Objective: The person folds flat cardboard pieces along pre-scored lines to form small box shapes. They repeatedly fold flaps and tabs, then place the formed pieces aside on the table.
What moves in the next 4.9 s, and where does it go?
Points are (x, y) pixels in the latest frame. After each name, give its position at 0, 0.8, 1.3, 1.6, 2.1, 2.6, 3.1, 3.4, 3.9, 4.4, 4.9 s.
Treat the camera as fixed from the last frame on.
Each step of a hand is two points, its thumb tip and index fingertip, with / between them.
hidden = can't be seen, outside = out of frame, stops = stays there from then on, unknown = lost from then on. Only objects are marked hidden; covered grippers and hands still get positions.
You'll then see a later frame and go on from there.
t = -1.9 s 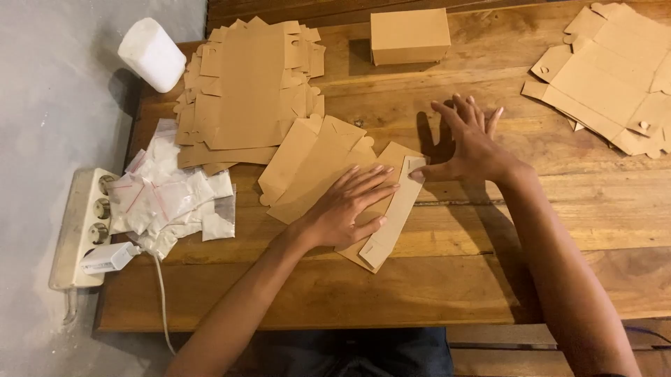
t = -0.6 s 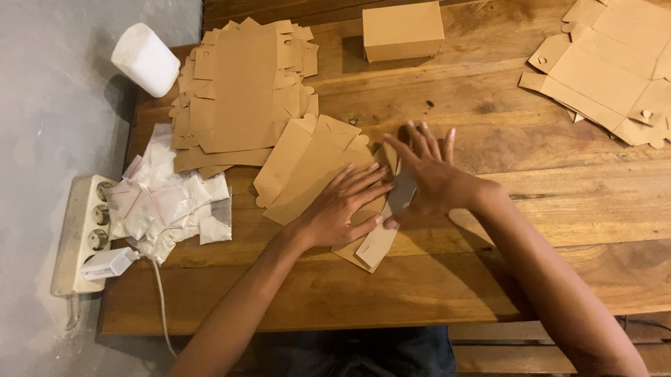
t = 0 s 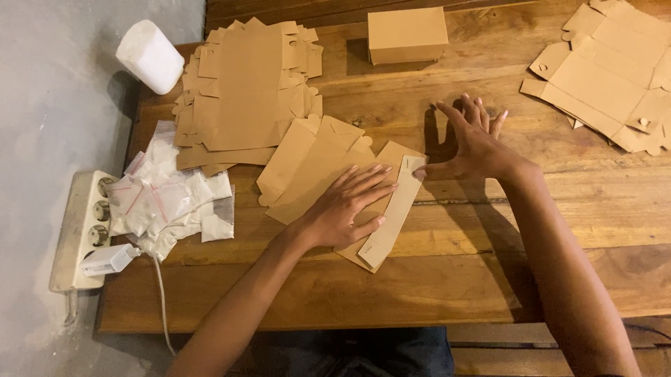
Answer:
flat die-cut cardboard box blank: (338, 188) (338, 190) (368, 159) (383, 95) (361, 128) (358, 151) (363, 159) (363, 162) (379, 169) (378, 169) (384, 174)
left hand: (381, 222)/(398, 189) (351, 170)/(357, 156) (302, 142)/(316, 135) (250, 126)/(233, 102) (384, 211)/(389, 174) (369, 200)/(349, 205) (373, 227)/(374, 180) (374, 238)/(370, 174) (376, 250)/(386, 179) (376, 251)/(381, 171) (376, 257)/(371, 169)
right hand: (416, 180)/(436, 101) (395, 239)/(378, 205) (446, 154)/(431, 140) (452, 114)/(460, 105) (422, 150)/(422, 142) (435, 209)/(432, 204) (387, 247)/(386, 245) (406, 210)/(399, 199) (393, 251)/(392, 180) (379, 269)/(379, 176) (365, 281)/(372, 170)

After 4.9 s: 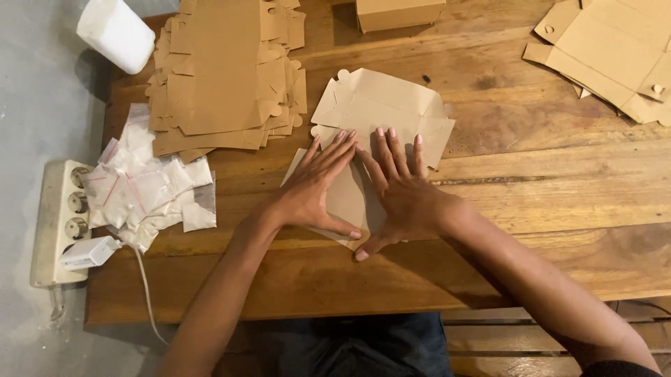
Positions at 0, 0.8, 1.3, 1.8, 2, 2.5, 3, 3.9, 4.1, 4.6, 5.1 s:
right hand: (352, 270)/(359, 151) (370, 251)/(361, 140) (357, 263)/(360, 135) (377, 241)/(373, 123) (369, 255)/(357, 141) (359, 256)/(355, 134) (373, 237)/(378, 120) (372, 244)/(360, 135) (378, 230)/(376, 120) (354, 263)/(344, 151) (373, 241)/(365, 130)

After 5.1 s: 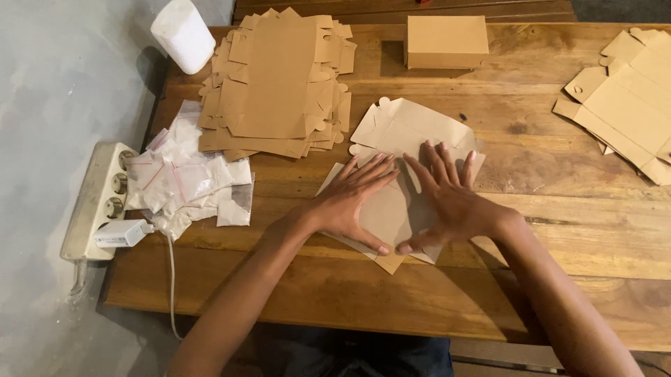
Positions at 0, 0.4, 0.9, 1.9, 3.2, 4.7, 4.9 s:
flat die-cut cardboard box blank: (401, 179) (404, 174) (448, 165) (430, 161) (423, 146) stops
left hand: (389, 261)/(398, 175) (384, 250)/(388, 184) (358, 175)/(352, 151) (381, 224)/(388, 174) (389, 212)/(383, 162) (392, 223)/(383, 160) (384, 205)/(382, 159)
right hand: (400, 260)/(404, 155) (379, 282)/(383, 172) (411, 221)/(426, 159) (407, 172)/(407, 163) (400, 210)/(386, 157) stops

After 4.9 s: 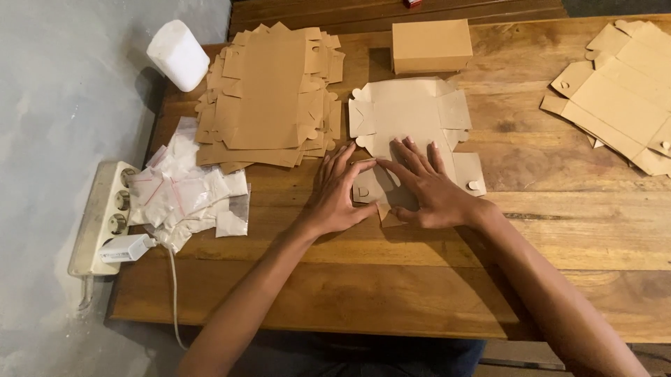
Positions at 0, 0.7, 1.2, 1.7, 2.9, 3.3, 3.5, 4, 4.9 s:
left hand: (377, 209)/(373, 164) (387, 231)/(375, 162) (385, 218)/(375, 164) (386, 227)/(376, 163) (385, 225)/(375, 163) (380, 210)/(374, 162) (384, 224)/(374, 163) (384, 225)/(375, 162) (375, 204)/(367, 199)
right hand: (392, 217)/(376, 161) (392, 216)/(377, 159) (393, 217)/(376, 160) (393, 217)/(376, 161) (392, 217)/(377, 162) (391, 217)/(376, 162) (392, 217)/(377, 162) (393, 217)/(378, 163) (470, 203)/(463, 198)

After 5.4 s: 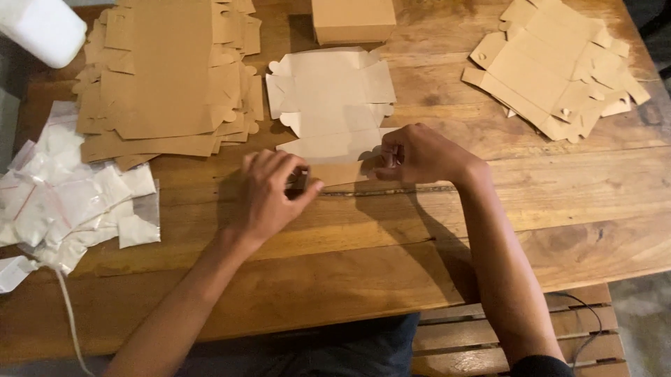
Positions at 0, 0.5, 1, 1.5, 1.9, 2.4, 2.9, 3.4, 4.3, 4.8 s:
flat die-cut cardboard box blank: (333, 121) (342, 125) (389, 181) (388, 180) (396, 181) (395, 181) (395, 181) (395, 175) (404, 203) (405, 205)
left hand: (317, 183)/(305, 169) (334, 199)/(319, 171) (330, 212)/(322, 171) (329, 204)/(326, 171) (331, 216)/(322, 177) (333, 216)/(327, 172) (330, 217)/(323, 176) (333, 216)/(327, 170) (334, 236)/(335, 188) (334, 236)/(328, 196)
right hand: (379, 183)/(389, 172) (384, 176)/(377, 168) (337, 228)/(344, 217) (334, 234)/(322, 139) (321, 240)/(309, 142) (347, 229)/(338, 125) (321, 236)/(317, 131) (351, 223)/(344, 117) (345, 170)/(350, 107) (316, 171)/(344, 107)

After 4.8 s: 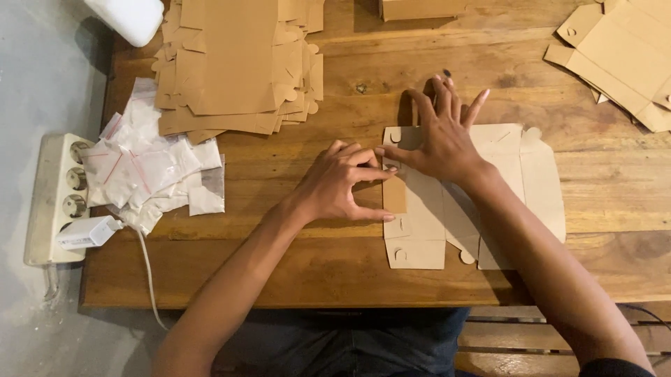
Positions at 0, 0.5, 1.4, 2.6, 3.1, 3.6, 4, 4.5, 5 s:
flat die-cut cardboard box blank: (469, 195) (472, 195) (471, 192) (473, 193) (472, 192) (472, 192) (473, 192) (469, 181) (449, 150)
left hand: (390, 221)/(386, 180) (389, 220)/(385, 179) (392, 222)/(386, 179) (391, 221)/(387, 179) (390, 221)/(387, 178) (391, 221)/(387, 177) (391, 220)/(387, 177) (390, 211)/(384, 166) (378, 189)/(369, 145)
right hand: (374, 154)/(407, 88) (407, 159)/(435, 84) (371, 153)/(400, 94) (374, 150)/(405, 95) (403, 156)/(420, 91) (380, 155)/(413, 92) (383, 156)/(413, 92) (414, 186)/(416, 108) (382, 202)/(389, 107)

